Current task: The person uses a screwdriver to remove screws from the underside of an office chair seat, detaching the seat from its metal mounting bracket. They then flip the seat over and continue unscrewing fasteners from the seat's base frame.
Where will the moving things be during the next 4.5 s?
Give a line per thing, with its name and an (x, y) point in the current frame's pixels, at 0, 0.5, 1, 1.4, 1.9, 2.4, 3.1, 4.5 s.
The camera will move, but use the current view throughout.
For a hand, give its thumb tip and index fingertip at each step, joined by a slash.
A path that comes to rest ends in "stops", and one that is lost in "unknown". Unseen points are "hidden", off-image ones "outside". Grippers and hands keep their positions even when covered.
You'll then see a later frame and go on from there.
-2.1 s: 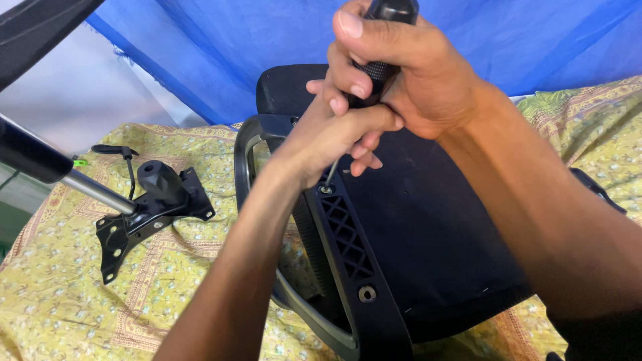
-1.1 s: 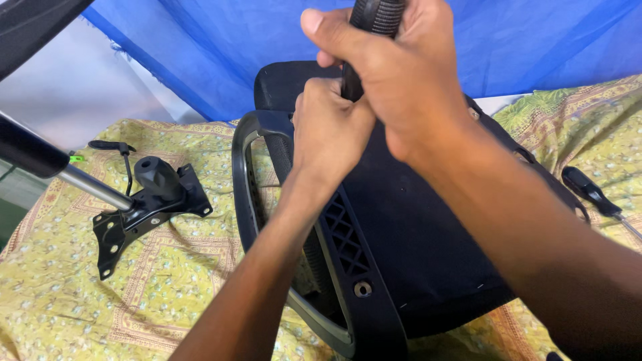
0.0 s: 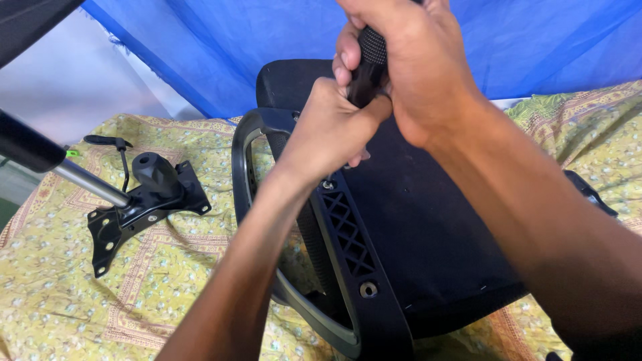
large screwdriver with black ribbed handle: (365, 86) (368, 85) (386, 105) (378, 89) (376, 99) (376, 92) (367, 90) (363, 88)
left hand: (391, 98)/(373, 129) (394, 90)/(374, 129) (405, 125)/(397, 123) (401, 101)/(375, 133) (397, 120)/(388, 113) (396, 106)/(382, 138) (390, 101)/(377, 135) (386, 94)/(371, 133)
right hand: outside/(358, 24) (348, 13)/(360, 20) (406, 11)/(410, 66) outside/(375, 28) (369, 12)/(388, 62) (347, 1)/(363, 27) outside/(358, 17) (344, 20)/(358, 20)

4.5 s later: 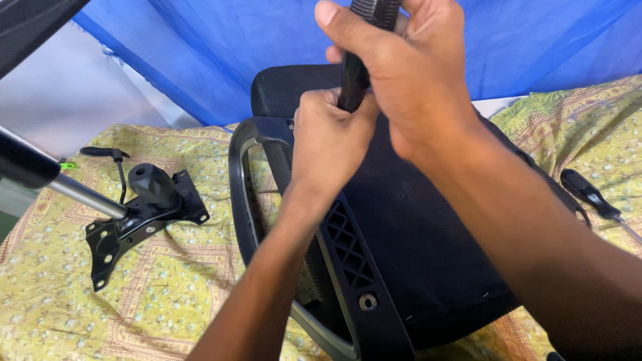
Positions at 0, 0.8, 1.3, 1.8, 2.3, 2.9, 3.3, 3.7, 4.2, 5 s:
large screwdriver with black ribbed handle: (353, 90) (351, 94) (360, 92) (356, 89) (340, 85) (364, 102) (367, 95) (373, 100) (362, 88) (344, 83)
left hand: (377, 95)/(363, 135) (383, 96)/(364, 129) (390, 116)/(368, 127) (385, 94)/(368, 131) (372, 93)/(352, 129) (396, 124)/(365, 139) (391, 98)/(378, 136) (400, 132)/(359, 150) (384, 91)/(368, 132) (368, 86)/(355, 123)
right hand: (330, 21)/(344, 21) (321, 28)/(338, 33) (339, 17)/(350, 59) (326, 3)/(341, 27) (317, 8)/(320, 19) (372, 7)/(391, 49) outside/(362, 10) (372, 6)/(391, 62) outside/(351, 20) outside/(327, 19)

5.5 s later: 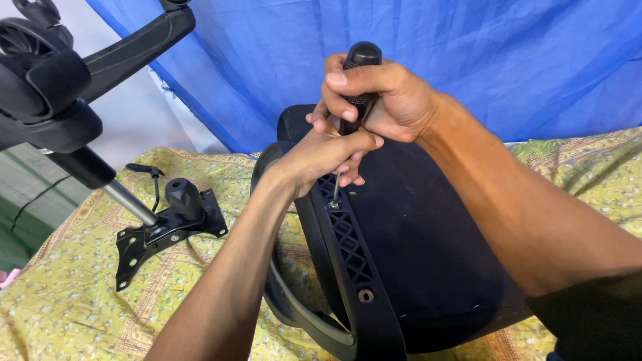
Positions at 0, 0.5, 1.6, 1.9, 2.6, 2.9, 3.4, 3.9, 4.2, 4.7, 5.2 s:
large screwdriver with black ribbed handle: (350, 118) (345, 117) (340, 110) (346, 115) (353, 109) (353, 107) (349, 105) (343, 107) (348, 106) (340, 108) (343, 109)
left hand: (379, 138)/(349, 156) (375, 135)/(350, 155) (362, 114)/(352, 146) (377, 118)/(357, 150) (369, 114)/(355, 145) (381, 119)/(357, 141) (376, 117)/(355, 142) (361, 115)/(353, 135) (372, 120)/(353, 141) (361, 117)/(349, 144) (370, 116)/(355, 144)
right hand: (329, 69)/(346, 90) (312, 53)/(333, 86) (316, 52)/(347, 73) (320, 59)/(358, 89) (330, 58)/(367, 66) (335, 71)/(354, 82) (331, 54)/(356, 68) (321, 44)/(357, 68) (339, 44)/(365, 68) (321, 47)/(338, 47) (318, 59)/(334, 63)

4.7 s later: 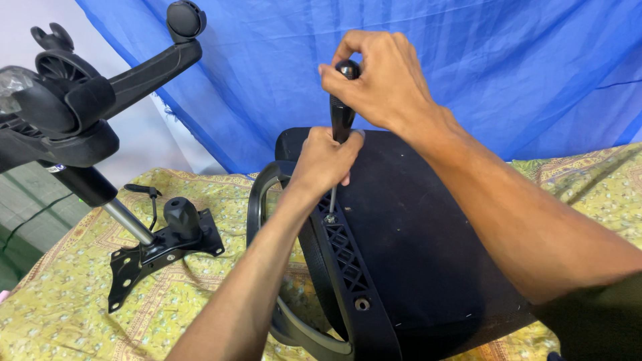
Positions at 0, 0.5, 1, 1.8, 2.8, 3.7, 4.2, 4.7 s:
large screwdriver with black ribbed handle: (341, 126) (344, 128) (332, 133) (344, 137) (348, 138) (356, 136) (303, 122) (289, 188)
left hand: (361, 136)/(349, 162) (370, 136)/(355, 162) (353, 137)/(352, 157) (365, 146)/(358, 159) (369, 152)/(355, 155) (375, 149)/(366, 164) (328, 132)/(317, 157) (305, 192)/(301, 219)
right hand: (326, 69)/(342, 69) (322, 80)/(337, 84) (297, 105)/(311, 119) (323, 82)/(338, 113) (326, 81)/(340, 110) (344, 61)/(364, 100) (383, 90)/(365, 109) (349, 183)/(349, 188)

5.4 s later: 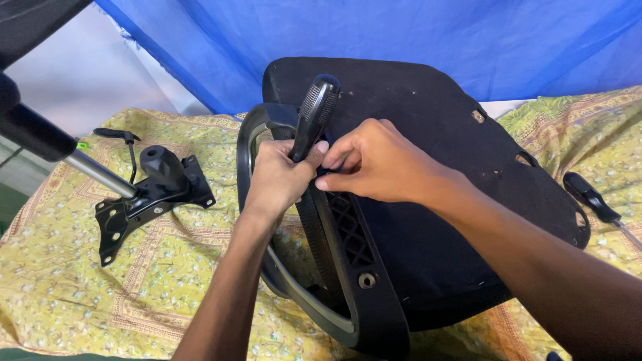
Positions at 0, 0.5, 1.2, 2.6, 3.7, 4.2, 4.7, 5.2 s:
large screwdriver with black ribbed handle: (305, 140) (309, 163) (325, 166) (314, 152) (360, 73) (363, 64) (359, 66) (354, 68)
left hand: (323, 145)/(324, 166) (330, 176)/(330, 171) (341, 179)/(335, 172) (329, 165)/(326, 173) (385, 69)/(385, 84) (387, 61)/(391, 70) (382, 66)/(384, 75) (376, 70)/(379, 76)
right hand: (326, 180)/(325, 168) (336, 179)/(322, 171) (342, 175)/(338, 164) (333, 182)/(343, 176) (359, 16)/(357, 16) (358, 12)/outside (349, 22)/outside (342, 30)/outside

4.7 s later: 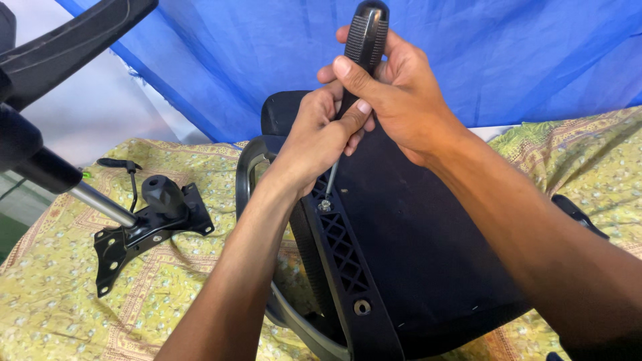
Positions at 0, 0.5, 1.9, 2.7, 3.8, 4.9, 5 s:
large screwdriver with black ribbed handle: (350, 98) (345, 100) (342, 98) (342, 111) (347, 116) stops
left hand: (371, 99)/(374, 106) (366, 102)/(370, 107) (356, 125)/(343, 131) (356, 127)/(349, 142) (373, 135)/(367, 150) (363, 124)/(364, 132) (371, 123)/(373, 136)
right hand: (338, 61)/(338, 35) (332, 68)/(332, 38) (296, 87)/(317, 88) (313, 77)/(323, 61) (327, 41)/(321, 96) (307, 49)/(328, 71) (313, 45)/(333, 76)

